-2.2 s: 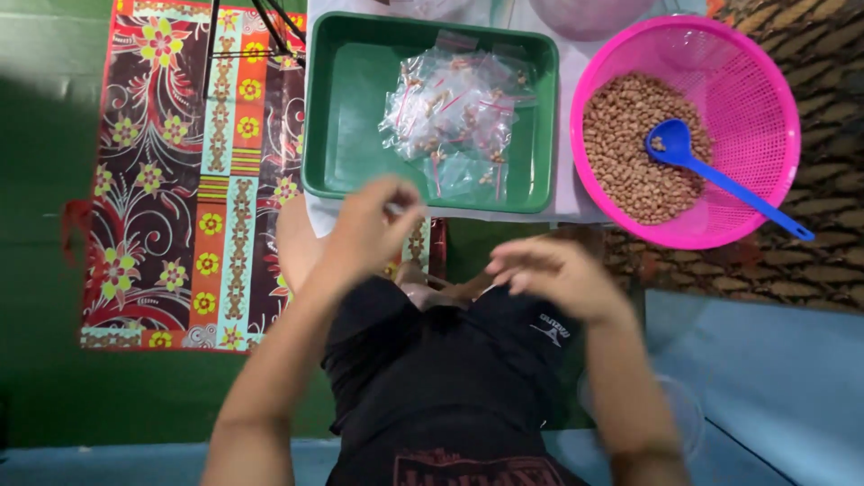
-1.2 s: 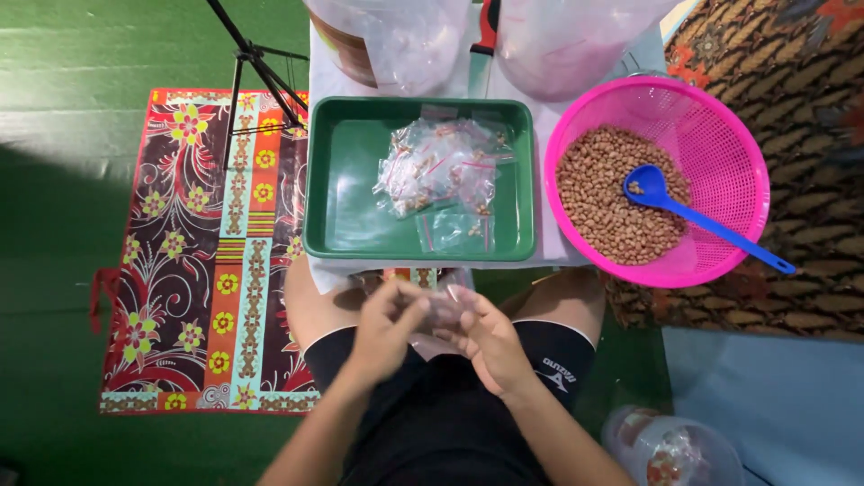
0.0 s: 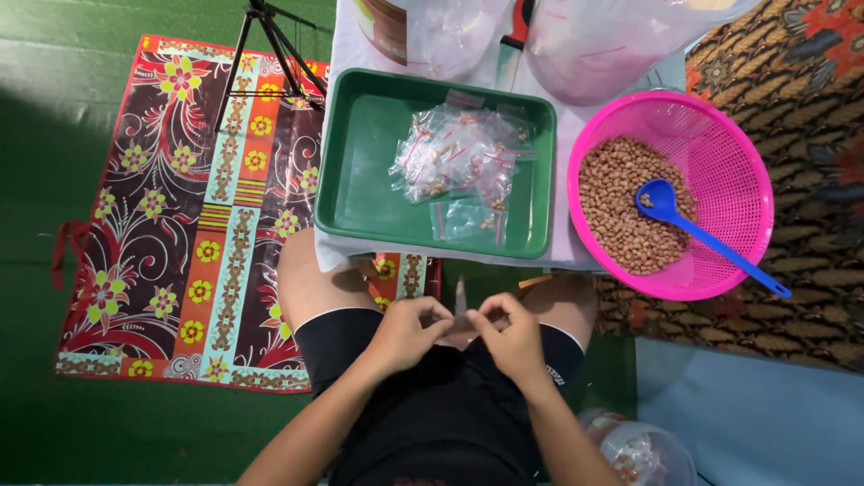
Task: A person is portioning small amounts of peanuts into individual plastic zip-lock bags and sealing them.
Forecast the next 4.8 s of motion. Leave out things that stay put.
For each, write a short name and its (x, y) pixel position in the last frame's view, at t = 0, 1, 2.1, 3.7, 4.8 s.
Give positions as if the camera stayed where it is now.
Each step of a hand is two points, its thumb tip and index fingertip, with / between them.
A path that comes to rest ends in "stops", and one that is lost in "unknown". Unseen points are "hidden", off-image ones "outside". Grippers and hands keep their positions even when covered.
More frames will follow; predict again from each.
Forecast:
small clear zip-lock bag with peanuts: (460, 305) (457, 327) (476, 316) hidden hidden
left hand: (446, 328)/(447, 324) (450, 329)/(449, 343) (451, 326)/(441, 318) (436, 347)/(438, 338) (397, 205)/(386, 210)
right hand: (471, 317)/(480, 316) (455, 335)/(454, 327) (504, 320)/(504, 312) (737, 45)/(717, 23) (444, 332)/(439, 311)

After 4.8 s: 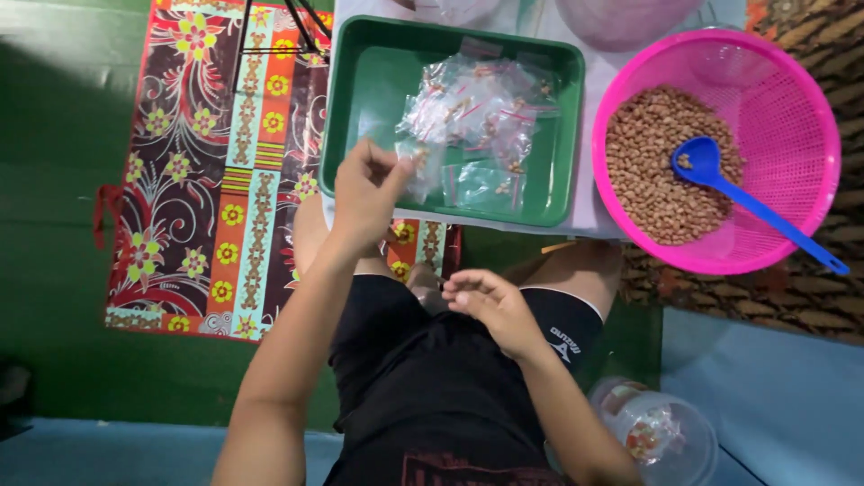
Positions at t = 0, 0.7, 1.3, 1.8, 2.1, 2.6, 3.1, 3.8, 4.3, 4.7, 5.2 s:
small clear zip-lock bag with peanuts: (420, 169) (483, 273) (475, 274) (475, 280) (482, 281) (466, 273) (478, 288) (472, 286) (470, 283) (483, 294) (672, 170)
small clear zip-lock bag with peanuts: hidden hidden (490, 332) hidden hidden hidden hidden hidden hidden (513, 335) (702, 271)
left hand: (408, 162)/(397, 167) (477, 288)/(467, 254) (480, 283)/(457, 278) (469, 282)/(476, 275) (463, 287)/(467, 285) (476, 305)/(466, 300) (476, 292)/(468, 304) (468, 295)/(464, 286) (456, 278)/(460, 274) (468, 290)/(464, 277) (460, 270)/(464, 269)
right hand: (457, 297)/(453, 275) (507, 263)/(502, 263) (485, 282)/(483, 260) (478, 284)/(477, 277) (476, 280)/(496, 274) (467, 297)/(476, 295) (480, 293)/(490, 309) (479, 294)/(490, 311) (493, 281)/(491, 263) (507, 287)/(500, 279) (735, 199)/(727, 190)

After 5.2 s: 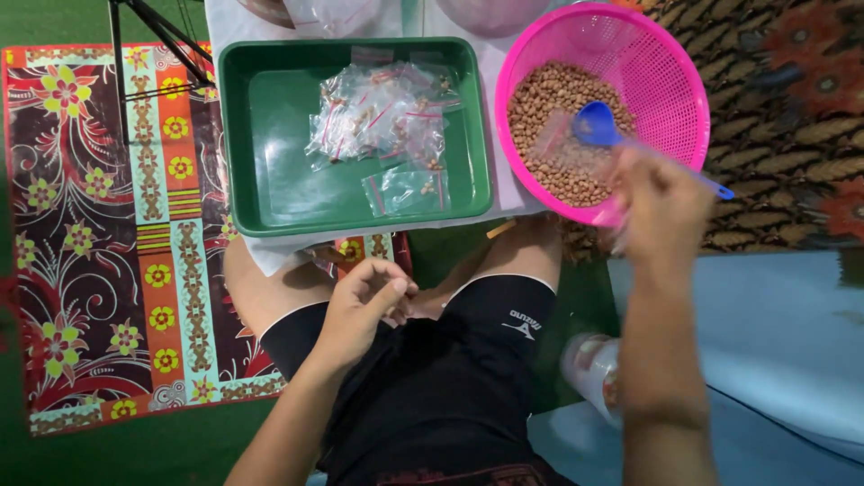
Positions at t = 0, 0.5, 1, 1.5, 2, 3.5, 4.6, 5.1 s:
small clear zip-lock bag with peanuts: (570, 143) (605, 96) hidden hidden hidden hidden hidden hidden
small clear zip-lock bag with peanuts: (617, 229) (650, 120) (683, 9) (468, 239) (440, 300) (421, 297) (639, 141) (607, 78)
left hand: (398, 285)/(402, 282) (385, 292)/(389, 294) (383, 294)/(389, 296) (411, 295)/(405, 285) (429, 291)/(428, 290) (409, 313)/(407, 306) (415, 296)/(412, 291) (404, 308)/(402, 303)
right hand: (628, 159)/(620, 151) (632, 67)/(649, 58) outside (461, 221)/(490, 176) (439, 307)/(438, 280) (422, 307)/(440, 319) (700, 180)/(706, 164) (647, 65)/(646, 50)

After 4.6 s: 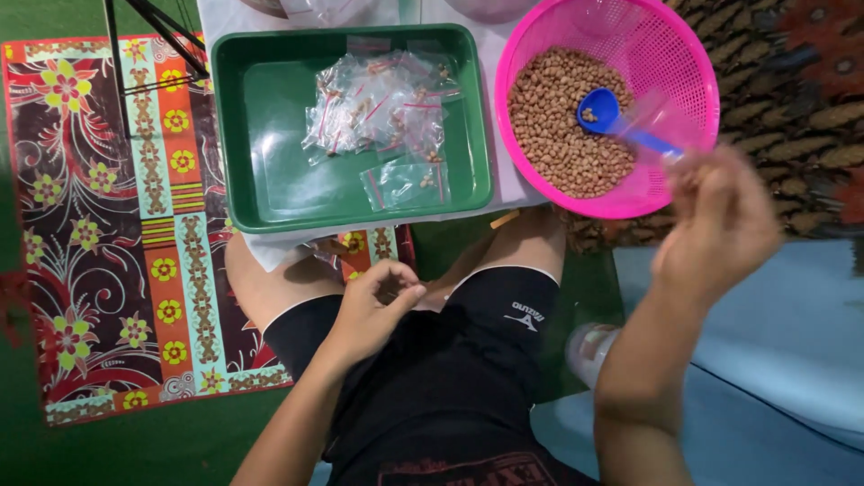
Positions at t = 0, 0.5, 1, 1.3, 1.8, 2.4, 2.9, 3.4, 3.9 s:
small clear zip-lock bag with peanuts: (648, 130) (614, 62) hidden hidden hidden hidden hidden hidden hidden
small clear zip-lock bag with peanuts: hidden hidden hidden hidden (378, 115) (396, 213) (412, 300) (409, 289) (417, 278)
left hand: (417, 292)/(414, 287) (407, 303)/(405, 299) (394, 264)/(390, 254) (406, 147)/(403, 125) (368, 93)/(370, 83) (367, 311)/(364, 299) (404, 313)/(396, 327) (398, 315)/(390, 315) (410, 294)/(413, 286)
right hand: (712, 170)/(719, 152) (657, 48)/(656, 32) outside (462, 270)/(453, 259) (463, 304)/(454, 290) (413, 314)/(418, 296) (424, 316)/(425, 319) (419, 311)/(423, 310) (422, 300)/(443, 275)

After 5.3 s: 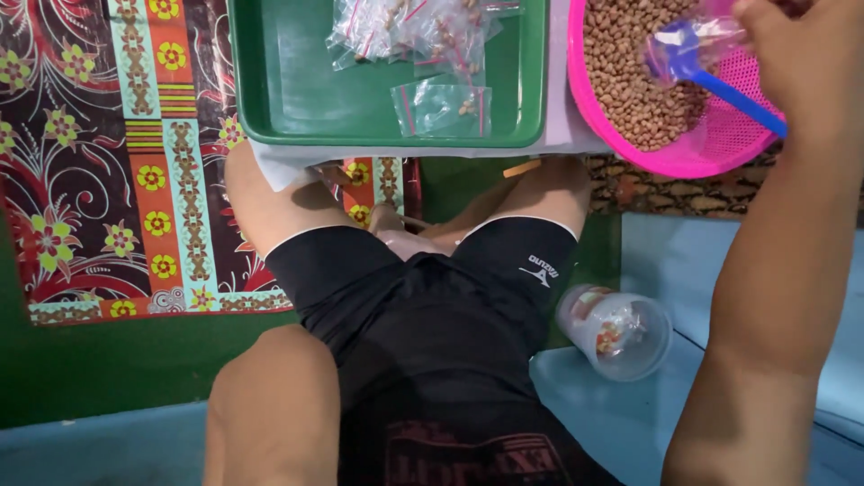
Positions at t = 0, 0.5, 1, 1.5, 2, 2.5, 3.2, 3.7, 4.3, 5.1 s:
small clear zip-lock bag with peanuts: hidden hidden hidden hidden (418, 37) (435, 166) (440, 196) (443, 226) (424, 218) outside

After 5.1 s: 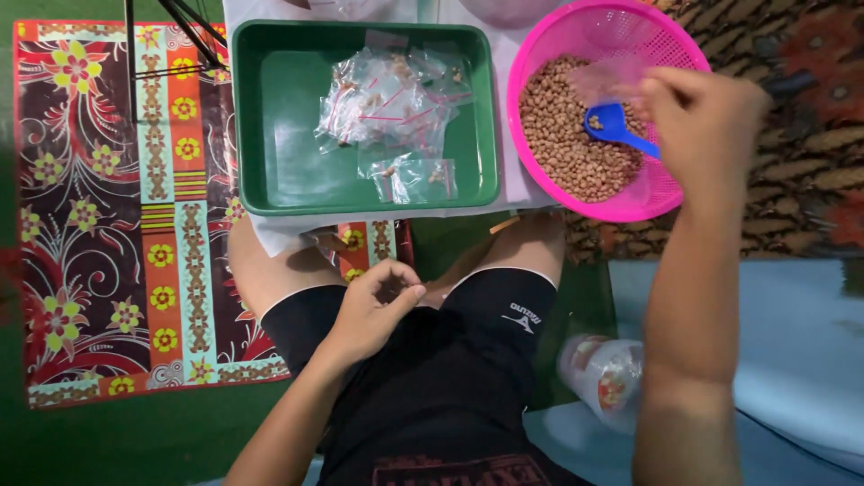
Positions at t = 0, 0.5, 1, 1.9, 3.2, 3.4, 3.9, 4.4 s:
small clear zip-lock bag with peanuts: (607, 81) outside hidden hidden hidden hidden hidden hidden
small clear zip-lock bag with peanuts: hidden hidden hidden (369, 147) (407, 282) (408, 291) (422, 289) (610, 104)
left hand: (417, 293)/(415, 289) (398, 295)/(397, 293) (388, 278)/(388, 274) (359, 151)/(359, 147) (405, 289)/(402, 296) (404, 300)/(404, 285) (405, 294)/(403, 285) (411, 299)/(409, 292)
right hand: (656, 90)/(656, 69) outside (589, 8)/(591, 7) (449, 286)/(446, 269) (419, 290)/(420, 289) (415, 296)/(419, 296) (446, 282)/(442, 274) (656, 121)/(659, 102)

